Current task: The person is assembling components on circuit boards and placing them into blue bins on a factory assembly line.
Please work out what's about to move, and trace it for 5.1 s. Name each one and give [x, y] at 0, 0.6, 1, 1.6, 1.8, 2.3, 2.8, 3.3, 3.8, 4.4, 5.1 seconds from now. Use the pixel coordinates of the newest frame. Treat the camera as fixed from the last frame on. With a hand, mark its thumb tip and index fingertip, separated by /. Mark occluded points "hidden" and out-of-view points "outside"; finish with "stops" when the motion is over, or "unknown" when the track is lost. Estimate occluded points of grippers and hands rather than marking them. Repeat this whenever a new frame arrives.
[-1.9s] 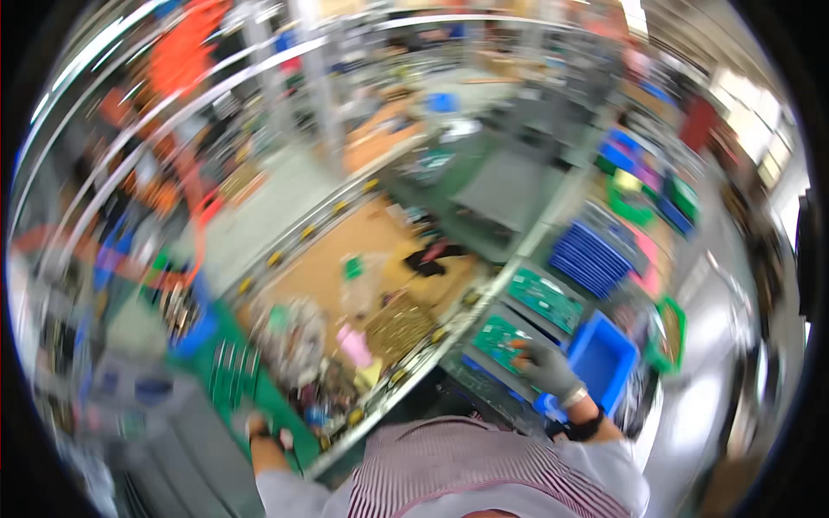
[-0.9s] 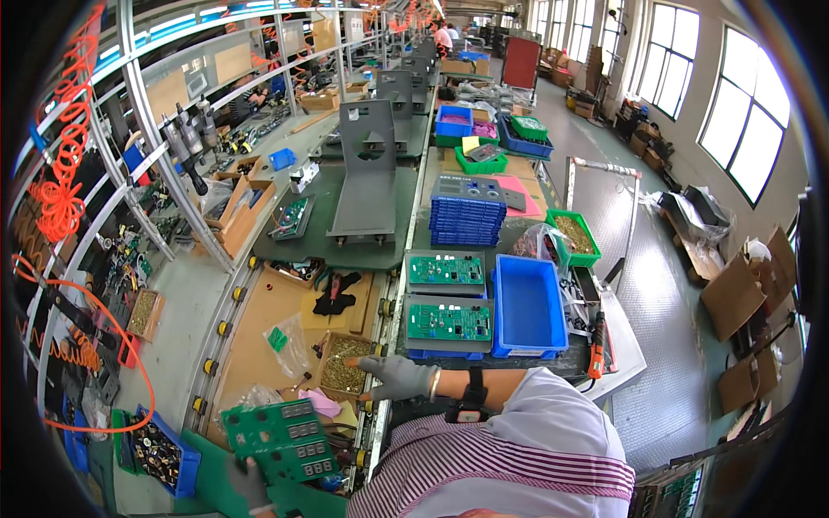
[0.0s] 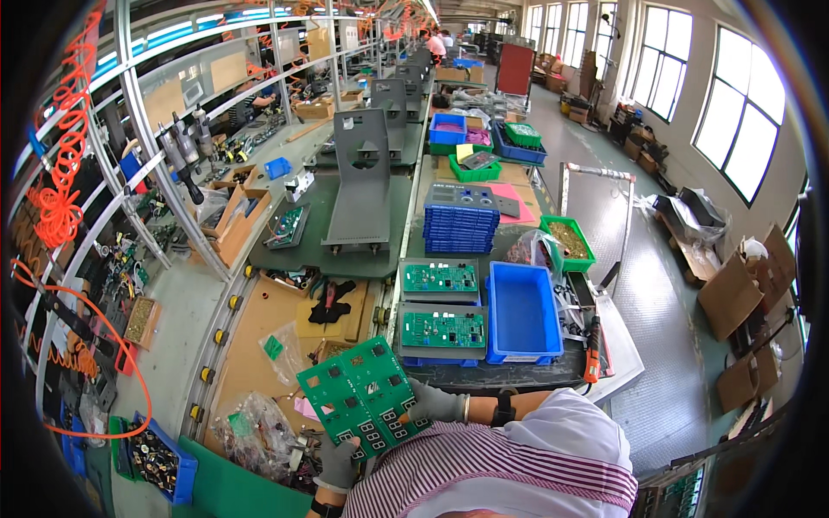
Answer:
green display circuit board: [341, 411] [348, 430] [351, 431] [364, 376] [379, 350] [441, 320] [423, 340] [411, 349] [398, 355] [410, 336] [424, 315]
green display circuit board: [382, 387] [389, 406] [394, 410] [566, 292] [572, 303] [560, 311] [565, 295] stops
grey and blue ARC 400 front panel: [461, 197] [461, 197] [461, 197] [461, 197] [461, 197] [461, 197] [461, 197] [460, 195] [455, 184] [444, 296] [439, 318]
left hand: [355, 437]/[353, 421] [375, 460]/[358, 445] [367, 456]/[363, 442] [358, 396]/[357, 383] [373, 370]/[368, 359] [431, 337]/[421, 331] [412, 361]/[403, 350] [396, 371]/[392, 362] [381, 372]/[383, 364] unknown
right hand: [399, 416]/[392, 382] [415, 439]/[407, 400] [410, 437]/[406, 407] [561, 304]/[566, 294] [572, 315]/[575, 305] [563, 309]/[576, 307] [490, 211]/[495, 226] [486, 212]/[492, 215] [490, 190]/[483, 190] [472, 248]/[460, 254] [493, 268]/[481, 272]

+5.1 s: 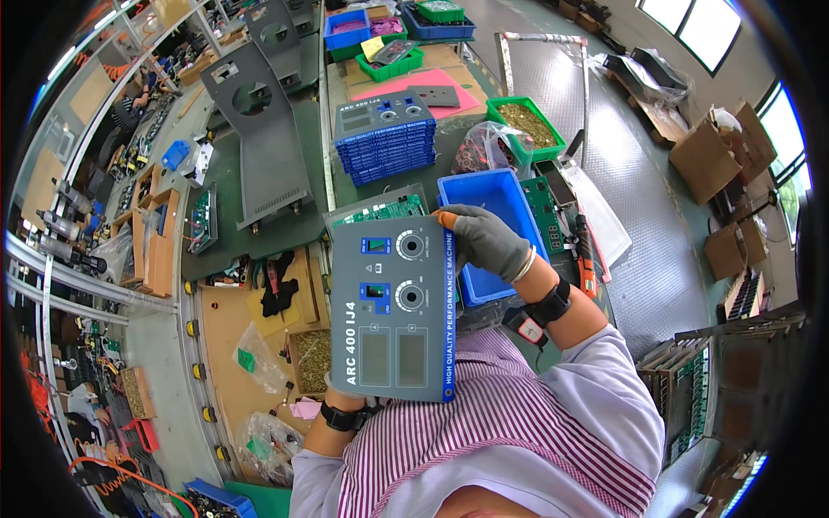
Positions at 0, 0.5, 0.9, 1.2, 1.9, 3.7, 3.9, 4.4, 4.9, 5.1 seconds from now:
green display circuit board: [376, 293] [371, 295] [433, 224] [486, 193] [472, 200] stops
green display circuit board: [544, 215] [544, 215] [544, 215] [534, 221] [537, 217] [366, 325] [369, 328] [366, 326] [429, 248] [453, 252]
grey and blue ARC 400 front panel: [392, 308] [393, 313] [445, 233] [489, 185] [474, 196] stops
grey and blue ARC 400 front panel: [382, 115] [382, 115] [382, 115] [382, 115] [382, 115] [382, 115] [380, 114] [374, 105] [455, 246] [482, 251]
left hand: [337, 339]/[351, 316] [332, 337]/[350, 316] [424, 272]/[423, 237] [469, 222]/[487, 199] [474, 239]/[479, 205] [372, 348]/[375, 331] [371, 352]/[378, 336] [365, 349]/[355, 328] [434, 299]/[429, 272] [456, 305]/[453, 277]
right hand: [445, 215]/[430, 219] [451, 228]/[436, 228] [539, 190]/[525, 189] [551, 233]/[554, 228] [555, 223]/[547, 220] [428, 119]/[431, 122] [430, 116]/[430, 118] [426, 93]/[420, 94] [466, 156]/[452, 164] [498, 165]/[482, 169]

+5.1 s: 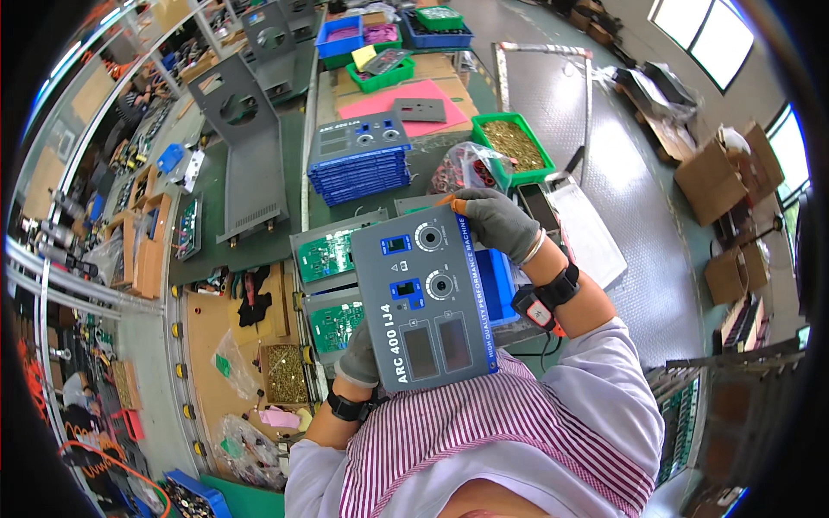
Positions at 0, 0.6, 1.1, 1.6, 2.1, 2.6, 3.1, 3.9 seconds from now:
green display circuit board: [405, 289] [420, 307] [444, 296] [474, 299] [467, 294] [467, 294] hidden hidden
grey and blue ARC 400 front panel: [422, 298] [437, 320] [462, 307] [475, 303] [468, 297] [468, 297] hidden hidden
pink water bottle with mint green lid: hidden hidden hidden hidden hidden hidden [439, 294] [421, 361]
left hand: [404, 343]/[401, 316] [403, 351]/[412, 335] [415, 318]/[436, 306] [473, 327]/[482, 303] [478, 382]/[474, 358] [485, 458]/[476, 450] [450, 400]/[439, 396] [430, 368]/[402, 358]
right hand: [455, 201]/[440, 204] [485, 240]/[473, 239] [513, 227]/[501, 219] [516, 269]/[510, 262] [510, 373]/[497, 368] [436, 370]/[438, 364] [440, 299]/[451, 284] [431, 361]/[431, 354]

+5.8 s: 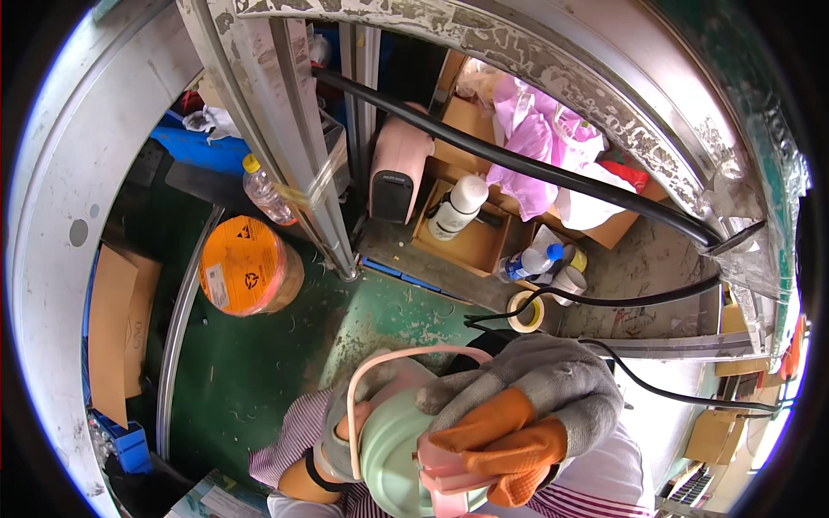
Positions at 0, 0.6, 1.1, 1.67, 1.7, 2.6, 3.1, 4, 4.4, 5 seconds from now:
pink water bottle with mint green lid: [417, 447] [397, 467] [403, 461] [421, 453] [420, 462] [409, 456] [413, 454] [408, 448] [396, 454] [376, 414]
left hand: [456, 389]/[442, 334] [439, 401]/[430, 351] [448, 377]/[441, 330] [435, 399]/[436, 348] [437, 394]/[438, 343] [426, 389]/[432, 341] [424, 379]/[434, 333] [418, 370]/[436, 326] [411, 372]/[431, 328] [385, 361]/[410, 317]
right hand: [502, 490]/[501, 455] [439, 493]/[399, 487] [486, 513]/outside [477, 476]/[439, 446] [476, 476]/[435, 445] [476, 479]/[452, 459] [479, 474]/[434, 447] [438, 443]/[415, 426] [459, 466]/[435, 449] [511, 490]/[445, 438]

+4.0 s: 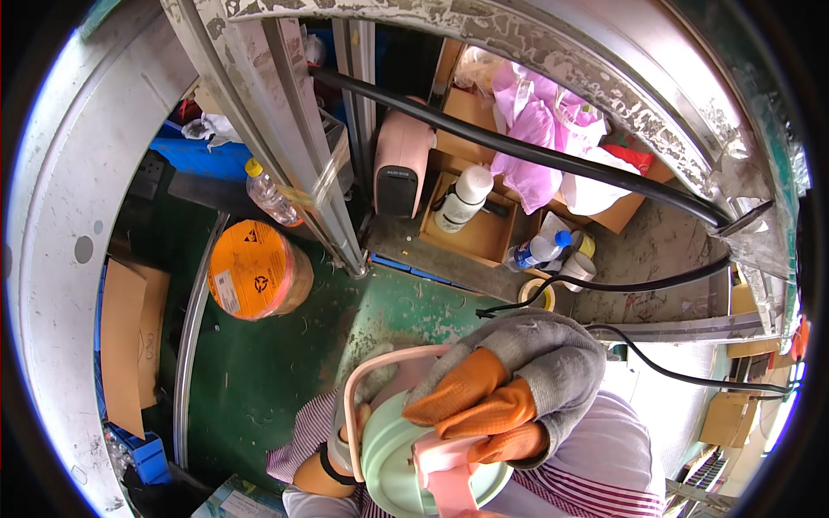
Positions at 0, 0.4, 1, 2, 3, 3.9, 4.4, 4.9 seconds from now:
pink water bottle with mint green lid: [425, 448] [410, 455] [376, 422] [378, 336] [500, 222] stops
left hand: [432, 367]/[448, 322] [425, 368]/[443, 323] [399, 359]/[422, 313] [424, 353]/[382, 293] [430, 355]/[417, 325] outside outside outside
right hand: [455, 440]/[431, 424] [476, 462]/[452, 447] [528, 484]/[461, 435] [424, 357]/[374, 295] [496, 236]/[509, 192] outside unknown

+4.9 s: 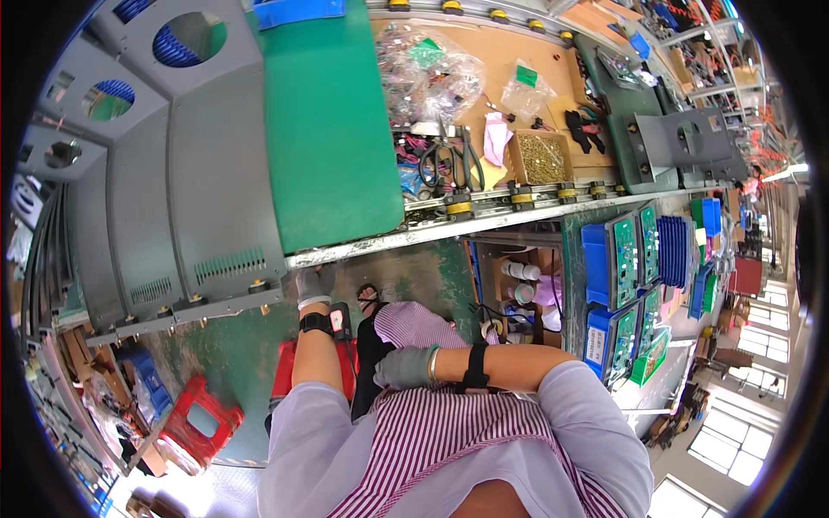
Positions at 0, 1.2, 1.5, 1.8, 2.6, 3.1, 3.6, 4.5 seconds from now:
left hand: [326, 264]/[323, 260] [312, 279]/[311, 275] [311, 278]/[311, 274] [312, 277]/[312, 274] [329, 275]/[332, 275] [513, 174]/[508, 165] [504, 166]/[508, 146] [454, 102]/[454, 105]
right hand: [392, 386]/[385, 382] [452, 243]/[451, 245] [453, 245]/[451, 247] [450, 243]/[448, 245] [465, 263]/[466, 254] [563, 340]/[556, 322] [605, 362]/[605, 350] [601, 389]/[609, 389]

